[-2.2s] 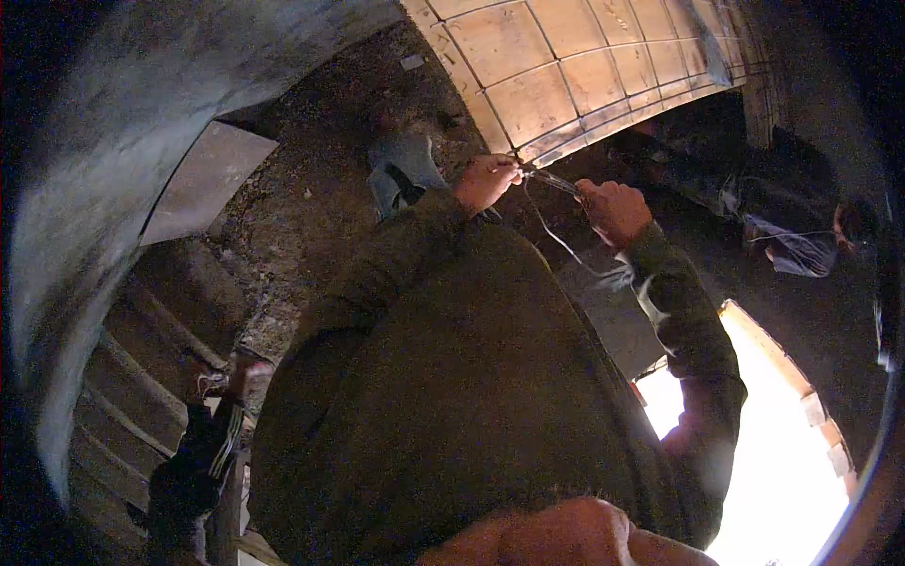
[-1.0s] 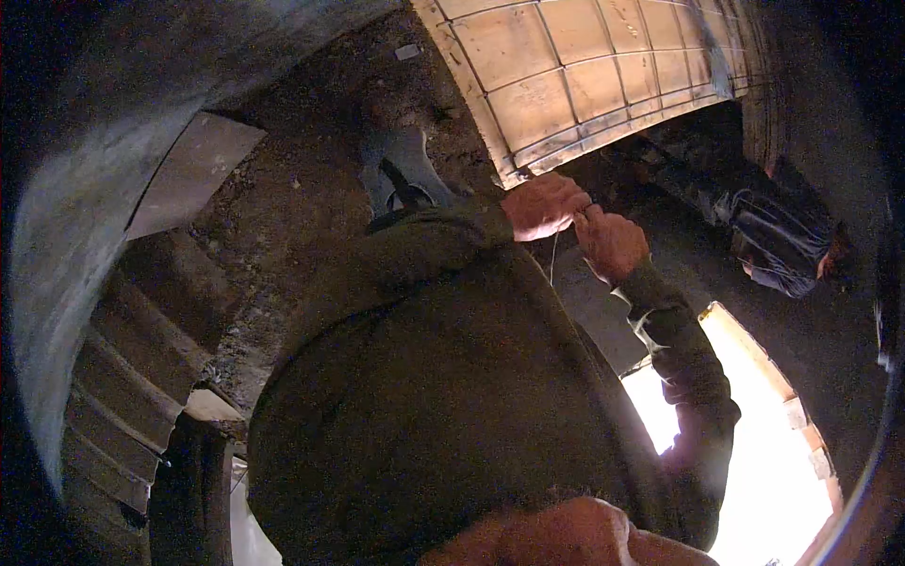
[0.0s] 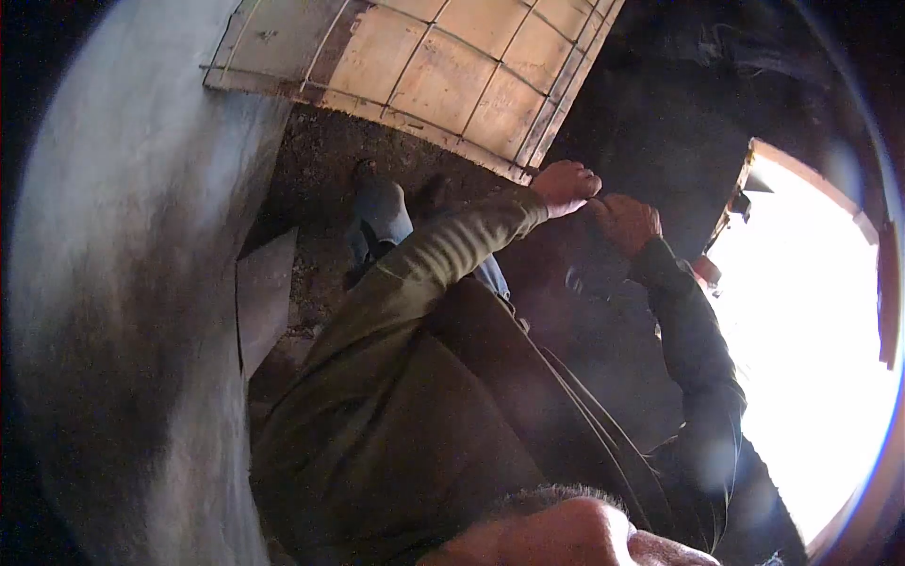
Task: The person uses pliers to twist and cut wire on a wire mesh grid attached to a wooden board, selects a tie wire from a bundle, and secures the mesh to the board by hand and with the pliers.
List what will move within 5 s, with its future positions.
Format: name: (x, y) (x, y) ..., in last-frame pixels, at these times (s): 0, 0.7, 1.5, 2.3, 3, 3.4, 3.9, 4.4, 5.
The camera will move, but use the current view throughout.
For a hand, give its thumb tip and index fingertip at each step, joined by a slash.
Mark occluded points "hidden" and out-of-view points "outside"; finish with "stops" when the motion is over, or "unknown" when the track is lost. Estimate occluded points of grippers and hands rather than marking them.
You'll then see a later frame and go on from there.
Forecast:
long-handled metal pincer pliers: (588, 200) (581, 207) (587, 222) (572, 227) (571, 228) (569, 230) (586, 217) stops
bundle of thin tie wire: (583, 286) (595, 241) (636, 326) (603, 253) (650, 217) (575, 309) (584, 270) (560, 287) (621, 263)
left hand: (583, 199)/(588, 187) (576, 214)/(579, 204) (573, 215)/(587, 207) (566, 215)/(574, 216) (563, 221)/(572, 218) (573, 225)/(579, 218) (578, 219)/(586, 207) (572, 228)/(595, 212) (571, 226)/(577, 214)
right hand: (595, 210)/(608, 201) (592, 224)/(606, 221) (615, 362)/(607, 362) (707, 436)/(721, 438) (583, 247)/(591, 245) (565, 244)/(578, 244) (585, 231)/(606, 223) (583, 226)/(603, 224) (606, 237)/(610, 223)

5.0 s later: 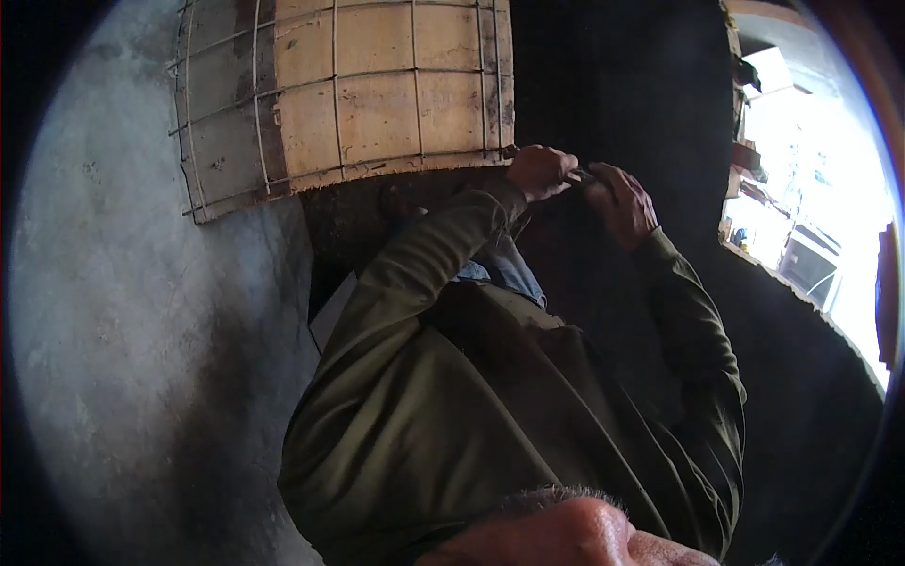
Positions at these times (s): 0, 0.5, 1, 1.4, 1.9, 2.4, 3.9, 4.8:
long-handled metal pincer pliers: (571, 174) (576, 183) (568, 177) (565, 180) (566, 177) (558, 188) (572, 171) (558, 182)
bundle of thin tie wire: (632, 201) (669, 165) (648, 164) (651, 158) hidden hidden (606, 207) (660, 204)
right hand: (595, 186)/(595, 168) (617, 209)/(601, 218) (583, 200)/(585, 174) (580, 189)/(591, 186) (563, 188)/(585, 168) (571, 190)/(573, 209) (615, 231)/(611, 236) (571, 191)/(586, 180)

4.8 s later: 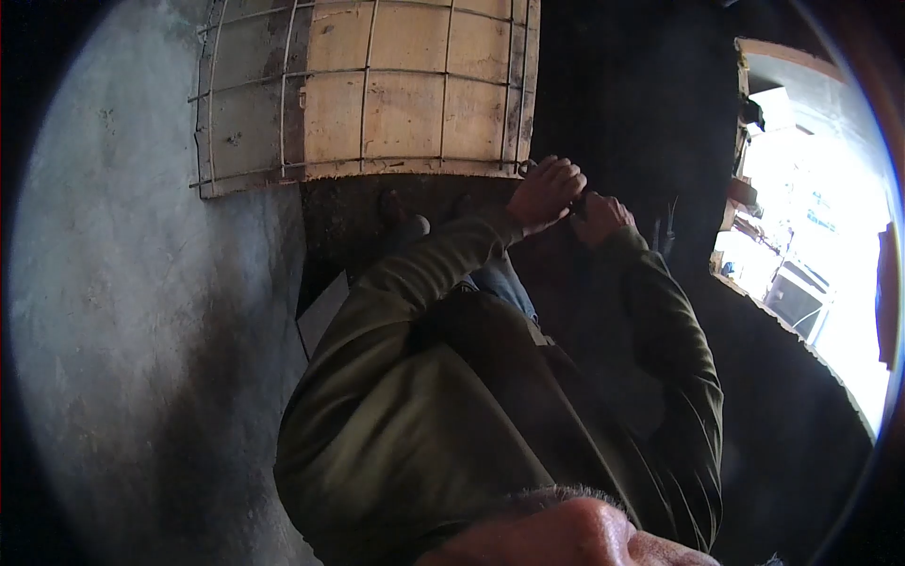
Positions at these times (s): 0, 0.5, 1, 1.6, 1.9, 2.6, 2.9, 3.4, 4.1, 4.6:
bundle of thin tie wire: (665, 229) (611, 286) (592, 290) (569, 295) (634, 253) (655, 231) (662, 224) (664, 214) (665, 233) (665, 248)
left hand: (585, 202)/(581, 187) (583, 207)/(583, 193) (563, 227)/(571, 207) (568, 205)/(583, 199) (564, 235)/(576, 219) (546, 173)/(555, 181) (545, 170)/(554, 176) (549, 164)/(567, 172) stops
right hand: (581, 209)/(596, 200) (583, 224)/(587, 217) (572, 249)/(570, 242) (589, 239)/(608, 217) (571, 235)/(571, 242) (584, 231)/(581, 216) (582, 222)/(581, 217) (588, 221)/(604, 193) (597, 215)/(606, 209) (591, 224)/(601, 208)

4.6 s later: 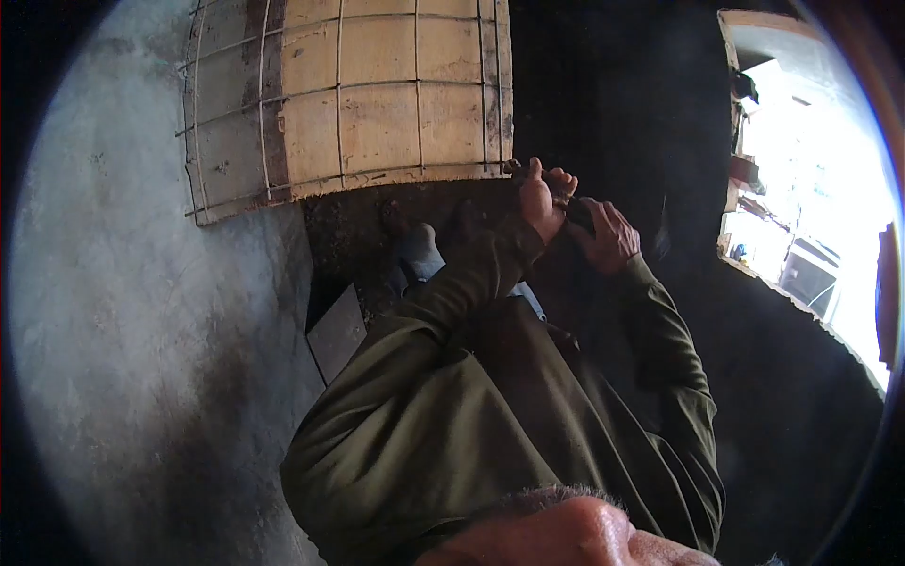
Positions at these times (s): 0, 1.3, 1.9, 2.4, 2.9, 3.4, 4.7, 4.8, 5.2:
long-handled metal pincer pliers: (561, 204) (573, 151) (611, 75) outside (460, 0) stops
bundle of thin tie wire: (660, 235) (594, 176) (675, 169) (609, 147) (624, 135) (663, 82) (594, 2) (586, 1) (556, 7)
left hand: (528, 159)/(547, 167) (541, 142)/(554, 140) (656, 149)/(650, 145) (575, 132)/(577, 129) (569, 95)/(571, 89) (563, 88)/(541, 80) (504, 104)/(493, 106) stops
right hand: (579, 217)/(589, 199) (618, 186)/(601, 187) (628, 102)/(617, 108) (480, 14)/(484, 1) (566, 93)/(553, 94) (561, 86)/(552, 84) (521, 65)/(519, 60) (520, 68)/(518, 64) (502, 81)/(498, 75)

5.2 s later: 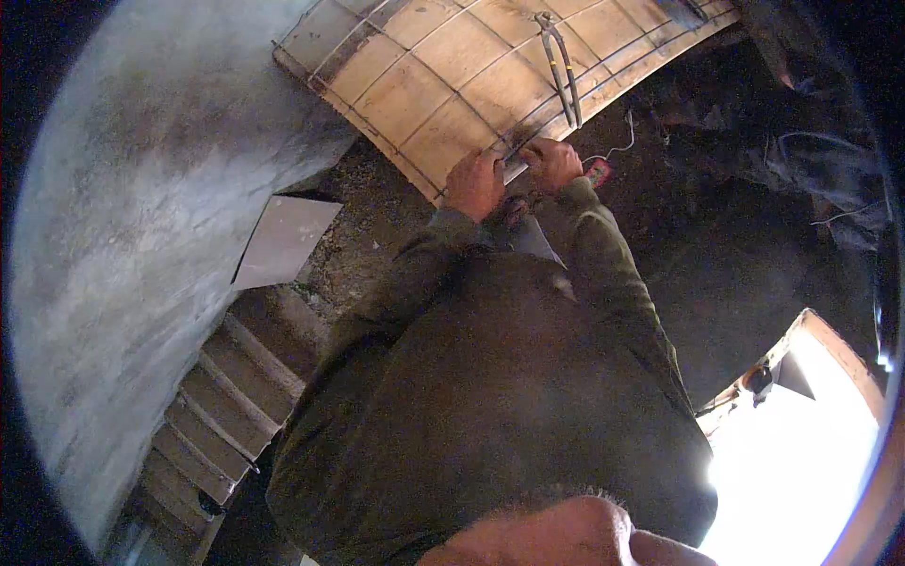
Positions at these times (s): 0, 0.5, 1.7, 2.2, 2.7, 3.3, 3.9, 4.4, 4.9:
long-handled metal pincer pliers: (560, 68) (560, 68) (560, 68) (560, 68) (560, 68) (560, 68) (560, 68) (568, 51) (567, 161)
bundle of thin tie wire: (632, 136) (647, 141) (645, 211) (617, 260) (600, 273) (624, 184) (536, 221) (543, 191) (543, 191)
left hand: (498, 166)/(495, 158) (491, 167)/(491, 159) (493, 143)/(492, 155) (495, 148)/(490, 161) (504, 151)/(512, 143) (508, 155)/(509, 148) (511, 159)/(512, 151) (513, 158)/(509, 149) (501, 155)/(508, 143)
right hand: (522, 152)/(529, 148) (523, 153)/(527, 148) (505, 161)/(513, 149) (506, 157)/(511, 148) (519, 147)/(525, 149) (516, 158)/(514, 149) (529, 161)/(543, 162) (566, 75)/(581, 60) (583, 181)/(582, 167)

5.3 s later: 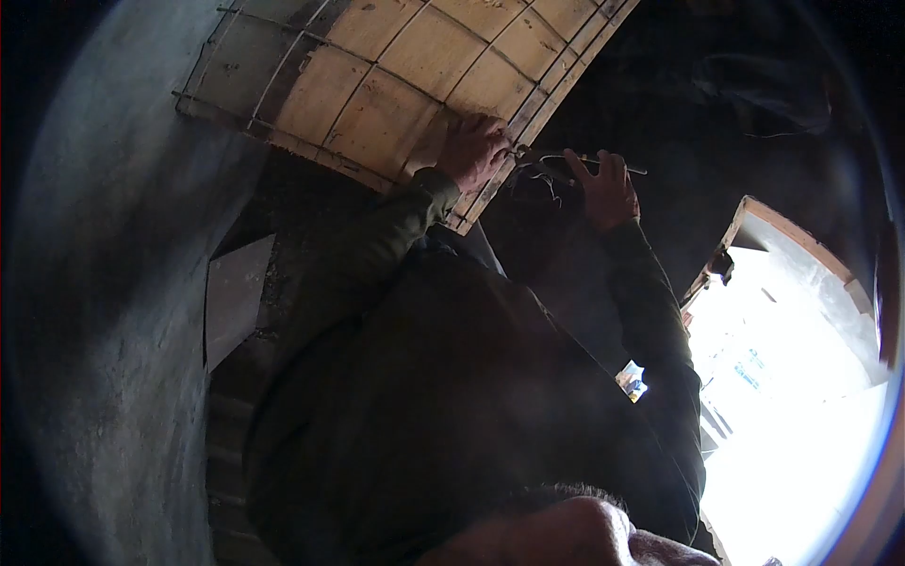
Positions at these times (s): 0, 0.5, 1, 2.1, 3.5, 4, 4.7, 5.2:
long-handled metal pincer pliers: (568, 163) (563, 171) (553, 173) (561, 176) (567, 182) (575, 166) (573, 179) (567, 192)
bundle of thin tie wire: (546, 181) (546, 181) (516, 226) (502, 246) hidden (546, 257) (509, 241) (616, 126)
left hand: (502, 155)/(503, 147) (500, 156)/(502, 148) (500, 152)/(508, 133) (559, 179)/(570, 149) (573, 193)/(575, 181) (579, 171)/(581, 165) (577, 189)/(581, 169) (569, 196)/(582, 182)
right hand: (596, 185)/(570, 151) (588, 190)/(564, 156) (560, 184)/(576, 195) (569, 190)/(575, 188) (572, 197)/(584, 191) (588, 183)/(595, 161) (585, 185)/(593, 194) (563, 215)/(577, 199)

